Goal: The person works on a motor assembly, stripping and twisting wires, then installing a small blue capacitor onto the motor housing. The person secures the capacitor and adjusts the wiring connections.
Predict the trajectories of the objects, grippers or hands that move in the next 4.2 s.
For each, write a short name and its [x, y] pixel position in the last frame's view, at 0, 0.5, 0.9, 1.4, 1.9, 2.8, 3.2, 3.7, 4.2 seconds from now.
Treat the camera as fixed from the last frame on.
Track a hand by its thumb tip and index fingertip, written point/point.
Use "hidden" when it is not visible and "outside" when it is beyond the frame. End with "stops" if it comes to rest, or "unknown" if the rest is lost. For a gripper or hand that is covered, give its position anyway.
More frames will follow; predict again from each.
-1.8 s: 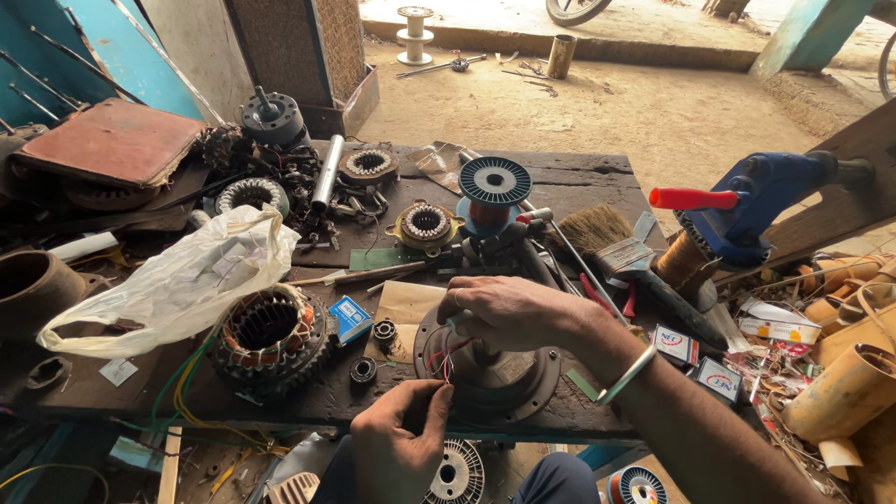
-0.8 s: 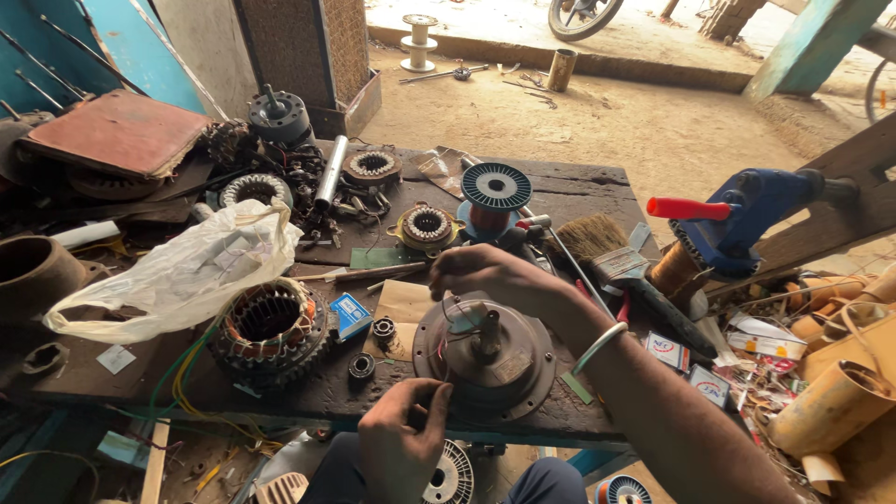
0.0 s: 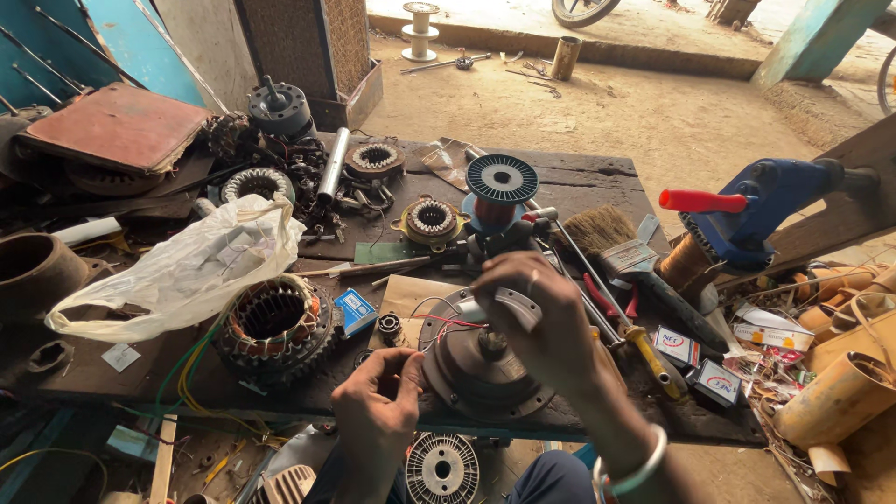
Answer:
red motor wires: [440, 328] [427, 335] [433, 341] [435, 345] [437, 339] [437, 337] [444, 337] [441, 338] [436, 340]
left hand: [419, 357]/[415, 358] [415, 357]/[412, 353] [414, 357]/[411, 355] [424, 367]/[425, 357] [421, 371]/[413, 362] [422, 374]/[424, 354] [431, 362]/[420, 356] [413, 368]/[413, 359] [415, 366]/[426, 374]
right hand: [484, 303]/[484, 291] [448, 343]/[450, 334] [467, 382]/[466, 373] [441, 383]/[448, 369] [438, 371]/[448, 361] [443, 374]/[440, 361] [440, 368]/[439, 355] [438, 366]/[438, 358] [430, 369]/[436, 362]

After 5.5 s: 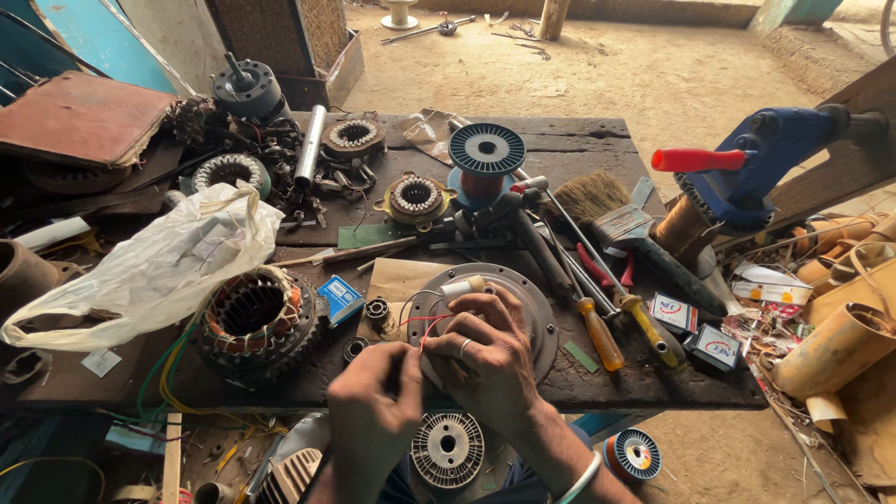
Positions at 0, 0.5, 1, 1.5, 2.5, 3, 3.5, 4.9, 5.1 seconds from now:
red motor wires: [428, 323] [429, 324] [433, 326] [433, 326] [433, 326] [433, 326] [451, 322] [464, 321] [461, 321]
thin white motor wire: hidden hidden [459, 380] [449, 367] [450, 356] [450, 356] [468, 363] [472, 361] [475, 361]
left hand: [411, 352]/[409, 351] [411, 363]/[406, 349] [405, 365]/[413, 361] [447, 397]/[439, 382] [442, 391]/[442, 386] [446, 383]/[431, 366] [441, 356]/[438, 341] [463, 331]/[444, 330] [458, 340]/[447, 326]
right hand: [426, 354]/[426, 344] [427, 353]/[427, 344] [451, 359]/[454, 330] [484, 361]/[482, 348] [495, 357]/[488, 340] [500, 342]/[503, 326] [497, 344]/[498, 328] [494, 370]/[494, 354] [495, 370]/[494, 354]

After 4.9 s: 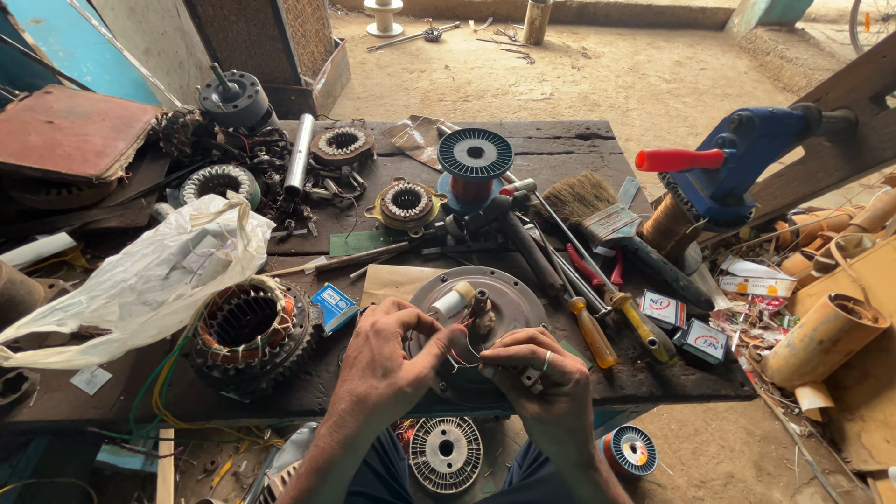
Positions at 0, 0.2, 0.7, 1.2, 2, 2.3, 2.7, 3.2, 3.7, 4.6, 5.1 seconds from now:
red motor wires: [455, 326] [452, 326] [457, 333] [455, 332] [458, 334] [439, 338] hidden hidden hidden [434, 326] [434, 322]
left hand: [454, 336]/[436, 336] [450, 345]/[439, 331] [449, 348]/[451, 333] [444, 318]/[442, 285] [443, 324]/[439, 306] [419, 356]/[423, 333] [412, 360]/[427, 334] [416, 351]/[423, 329] [429, 341]/[424, 327] [413, 368]/[409, 344] [406, 357]/[409, 353]
right hand: [487, 373]/[486, 357] [487, 374]/[486, 358] [487, 374]/[487, 359] [481, 375]/[481, 355] [476, 363]/[476, 347] [449, 347]/[451, 333] [440, 354]/[434, 335] [441, 353]/[437, 332] [437, 344]/[439, 331] [424, 355]/[428, 338] [424, 355]/[423, 339]

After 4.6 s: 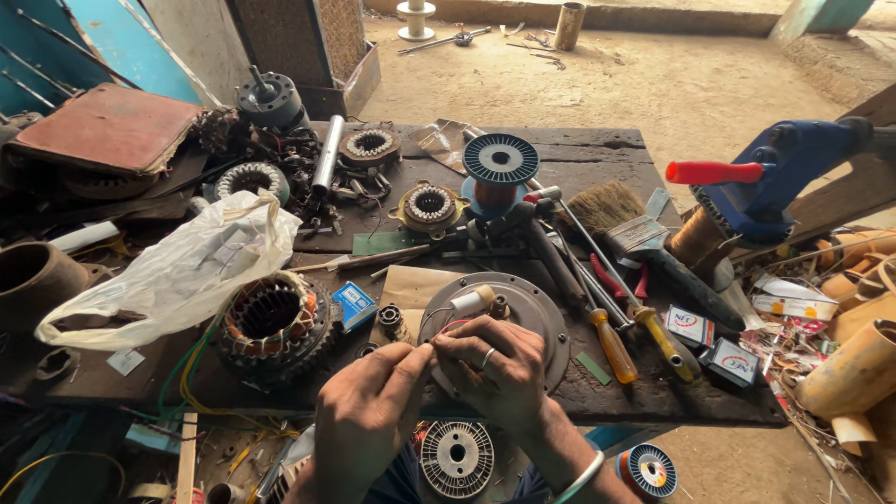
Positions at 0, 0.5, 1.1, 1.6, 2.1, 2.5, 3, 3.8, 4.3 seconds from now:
left hand: [425, 369]/[422, 345] [419, 358]/[422, 354] [415, 365]/[421, 358] [412, 355]/[424, 362] [416, 352]/[416, 350] [413, 364]/[404, 342] [414, 366]/[421, 361] [420, 371]/[417, 355] [416, 355]/[429, 360]

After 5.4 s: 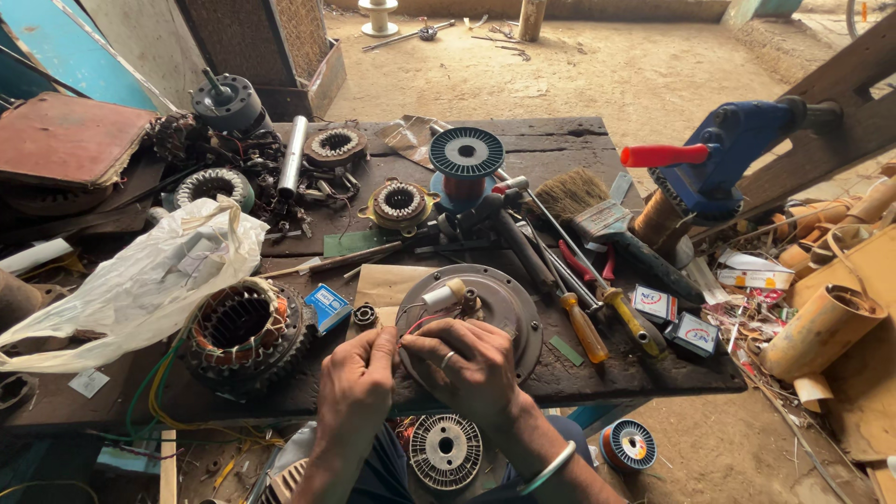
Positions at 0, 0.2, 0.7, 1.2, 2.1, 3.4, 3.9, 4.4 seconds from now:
small NFI cardboard box: [654, 304] [654, 304] [654, 304] [701, 299] [334, 450] hidden hidden hidden
small NFI cardboard box: [693, 335] [693, 335] [693, 335] [717, 325] [509, 441] [436, 473] [457, 488] [454, 476]
left hand: [388, 329]/[397, 358] [378, 323]/[388, 377] [298, 429]/[289, 404] [341, 443]/[332, 408] [349, 493]/[352, 407] [418, 472]/[414, 443] [430, 495]/[428, 473] [410, 497]/[417, 469]
right hand: [410, 356]/[408, 340] [406, 353]/[406, 340] [679, 336]/[695, 322] [701, 345]/[740, 306] [544, 443]/[507, 417] [449, 482]/[440, 446] [463, 484]/[455, 481] [477, 452]/[458, 459]

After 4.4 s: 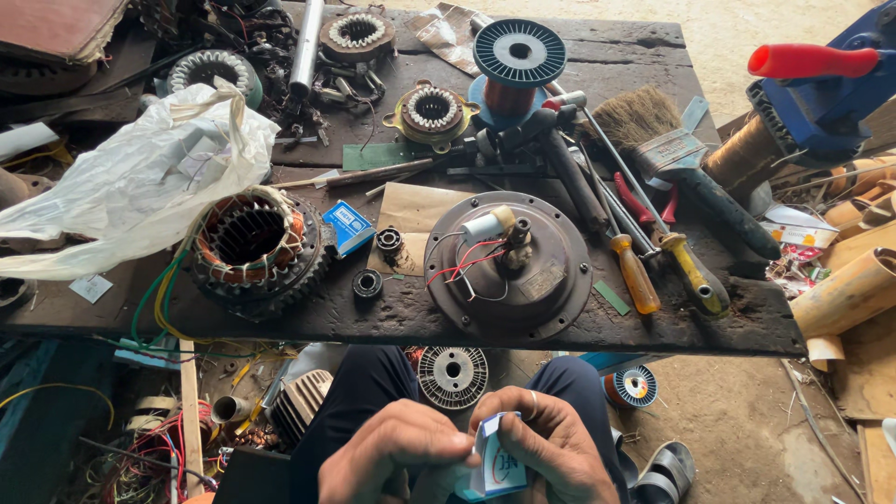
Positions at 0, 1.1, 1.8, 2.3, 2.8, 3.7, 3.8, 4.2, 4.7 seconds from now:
small NFI cardboard box: [496, 456] [500, 444] [506, 441] [498, 462] [497, 433] [492, 426] [492, 422] [495, 447] [488, 450]
left hand: [446, 481]/[454, 448] [498, 490]/[487, 465] [481, 432]/[475, 404] [473, 439]/[461, 431] [431, 443]/[422, 420] [501, 475]/[471, 384] [496, 466]/[475, 382] [469, 458]/[477, 378] [475, 466]/[477, 404]
right hand: [512, 419]/[487, 421] [515, 443]/[486, 403] [512, 416]/[493, 396] [496, 446]/[495, 429] [509, 406]/[495, 387] [492, 450]/[507, 417] [490, 463]/[500, 409] [504, 478]/[495, 394] [492, 480]/[496, 411]

